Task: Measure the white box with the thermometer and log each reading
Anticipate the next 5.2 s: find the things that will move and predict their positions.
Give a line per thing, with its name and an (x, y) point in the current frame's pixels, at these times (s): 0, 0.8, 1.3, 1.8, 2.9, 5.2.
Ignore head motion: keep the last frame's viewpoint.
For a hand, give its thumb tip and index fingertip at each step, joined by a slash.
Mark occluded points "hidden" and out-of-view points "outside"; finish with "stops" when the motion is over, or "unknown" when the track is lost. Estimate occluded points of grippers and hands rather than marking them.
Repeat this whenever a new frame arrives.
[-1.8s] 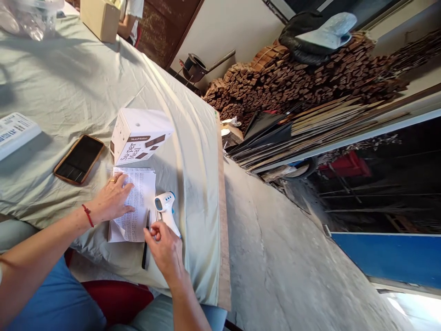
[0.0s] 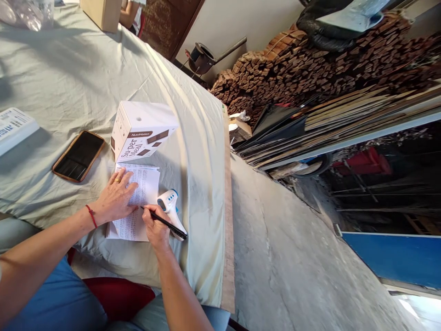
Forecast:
black pen: (165, 222) (167, 223) (167, 223) (169, 224) (141, 241) (141, 241)
left hand: (134, 204)/(136, 190) (134, 204)/(136, 190) (134, 204)/(135, 190) (134, 204)/(135, 190) (124, 156)/(116, 134) (124, 160)/(115, 133)
right hand: (146, 207)/(142, 209) (148, 207)/(144, 209) (149, 208)/(145, 210) (151, 208)/(147, 209) (166, 215)/(172, 203) (163, 220)/(160, 217)

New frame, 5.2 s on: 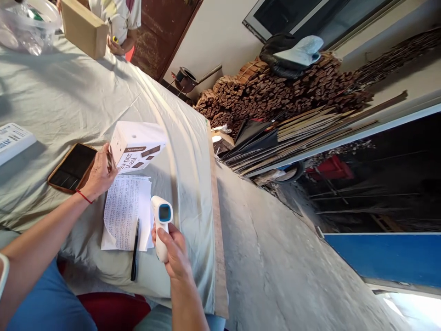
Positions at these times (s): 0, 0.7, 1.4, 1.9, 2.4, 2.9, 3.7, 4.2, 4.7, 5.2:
black pen: (135, 249) (135, 253) (160, 234) (161, 234) (158, 233) (159, 233) (159, 234) (162, 235) (163, 236) (130, 252)
left hand: (118, 170)/(110, 145) (128, 212)/(131, 200) (127, 216)/(132, 202) (128, 217)/(132, 202) (128, 216)/(133, 203) (129, 217)/(133, 203) (129, 217)/(132, 203) (129, 217)/(133, 203) (129, 215)/(132, 203) (121, 170)/(111, 144)
right hand: (156, 226)/(154, 224) (137, 233)/(136, 232) (144, 219)/(139, 215) (141, 221)/(138, 222) (141, 222)/(137, 224) (142, 221)/(138, 223) (143, 220)/(140, 222) (144, 221)/(141, 223) (145, 220)/(142, 223) (144, 236)/(128, 223)

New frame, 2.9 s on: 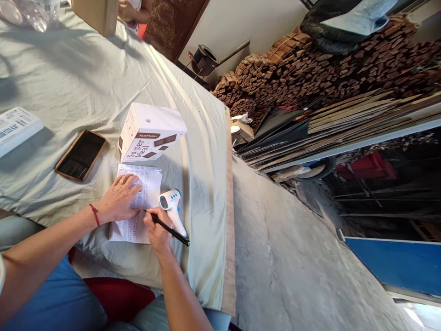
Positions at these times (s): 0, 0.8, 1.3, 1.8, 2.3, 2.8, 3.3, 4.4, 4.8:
white Super Meal box: (150, 132) (150, 132) (150, 132) (150, 132) (149, 133) (150, 132) (153, 160) (155, 155) (142, 133)
white and blue infrared thermometer: (173, 210) (173, 210) (173, 210) (173, 210) (173, 210) (173, 204) (176, 174) (175, 190) (178, 223)
black pen: (167, 227) (168, 228) (171, 230) (172, 231) (137, 245) (144, 255) stops
left hand: (136, 208)/(141, 194) (136, 208)/(140, 194) (136, 208)/(140, 194) (136, 206)/(139, 194) (129, 159)/(119, 132) (130, 160)/(124, 141) (139, 174)/(137, 169) (136, 170)/(137, 162) (127, 160)/(117, 140)
right hand: (149, 213)/(145, 214) (150, 213)/(147, 214) (151, 213)/(149, 215) (153, 213)/(149, 215) (151, 228)/(135, 214) (170, 211)/(173, 205) (180, 180)/(166, 179) (174, 193)/(167, 195) (173, 226)/(168, 224)

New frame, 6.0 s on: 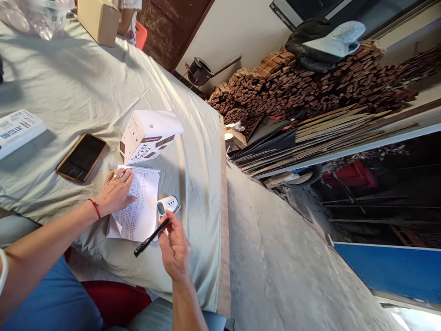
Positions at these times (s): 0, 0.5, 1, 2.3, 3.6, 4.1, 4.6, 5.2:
white Super Meal box: (149, 136) (149, 136) (149, 136) (149, 136) (149, 136) (148, 136) (144, 135) (152, 161)
white and blue infrared thermometer: (170, 208) (170, 208) (170, 208) (170, 208) (170, 208) (171, 210) (166, 208) (171, 184)
black pen: (156, 233) (163, 233) (167, 224) (169, 226) (169, 241) (137, 242) stops
left hand: (133, 196)/(133, 180) (133, 208)/(133, 186) (132, 208)/(135, 186) (131, 209)/(135, 186) (133, 203)/(135, 185) (131, 164)/(122, 136) (127, 158)/(121, 137) (137, 179)/(138, 166)
right hand: (160, 230)/(159, 215) (150, 216)/(146, 210) (150, 214)/(146, 215) (151, 214)/(147, 216) (156, 220)/(152, 215) (158, 225)/(153, 210) (161, 212)/(166, 205) (166, 188)/(159, 193)

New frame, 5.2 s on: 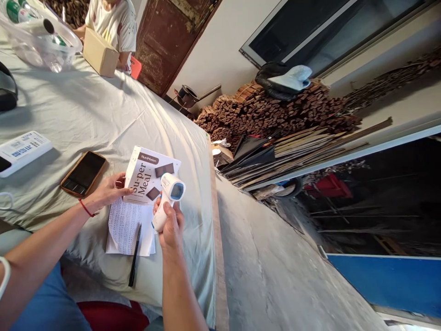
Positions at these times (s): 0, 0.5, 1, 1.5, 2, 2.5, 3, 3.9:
white Super Meal box: (150, 177) (151, 177) (151, 176) (135, 151) (144, 156) stops
white and blue infrared thermometer: (167, 198) (168, 191) (168, 192) (172, 229) (164, 230) (162, 219) stops
black pen: (135, 255) (135, 255) (135, 255) (135, 255) (135, 255) (135, 255) (151, 251) (165, 241)
left hand: (137, 193)/(137, 181) (137, 194)/(138, 183) (137, 197)/(138, 181) (126, 176)/(113, 150) (124, 180)/(122, 163) (130, 215)/(134, 204) (132, 223)/(135, 205) (133, 223)/(136, 206)
right hand: (163, 201)/(157, 206) (165, 191)/(159, 191) (163, 193)/(158, 194) (164, 232)/(163, 231) (158, 232)/(159, 227) (154, 228)/(158, 222) (157, 236)/(156, 222) (144, 228)/(142, 230)

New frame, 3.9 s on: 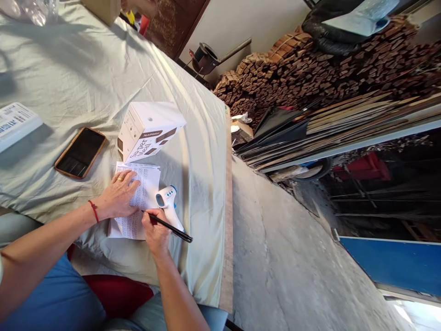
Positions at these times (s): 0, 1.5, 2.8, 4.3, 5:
white Super Meal box: (148, 131) (148, 131) (148, 131) (153, 149) (152, 149)
white and blue infrared thermometer: (170, 206) (170, 206) (170, 206) (180, 171) (171, 165)
black pen: (169, 226) (170, 226) (174, 239) (142, 241) (142, 241)
left hand: (135, 206)/(138, 188) (135, 206)/(139, 189) (135, 208)/(139, 189) (134, 167)/(134, 152) (134, 168)/(139, 157)
right hand: (147, 212)/(144, 213) (149, 212)/(145, 214) (157, 215)/(154, 212) (179, 176)/(167, 180) (169, 169)/(160, 168)

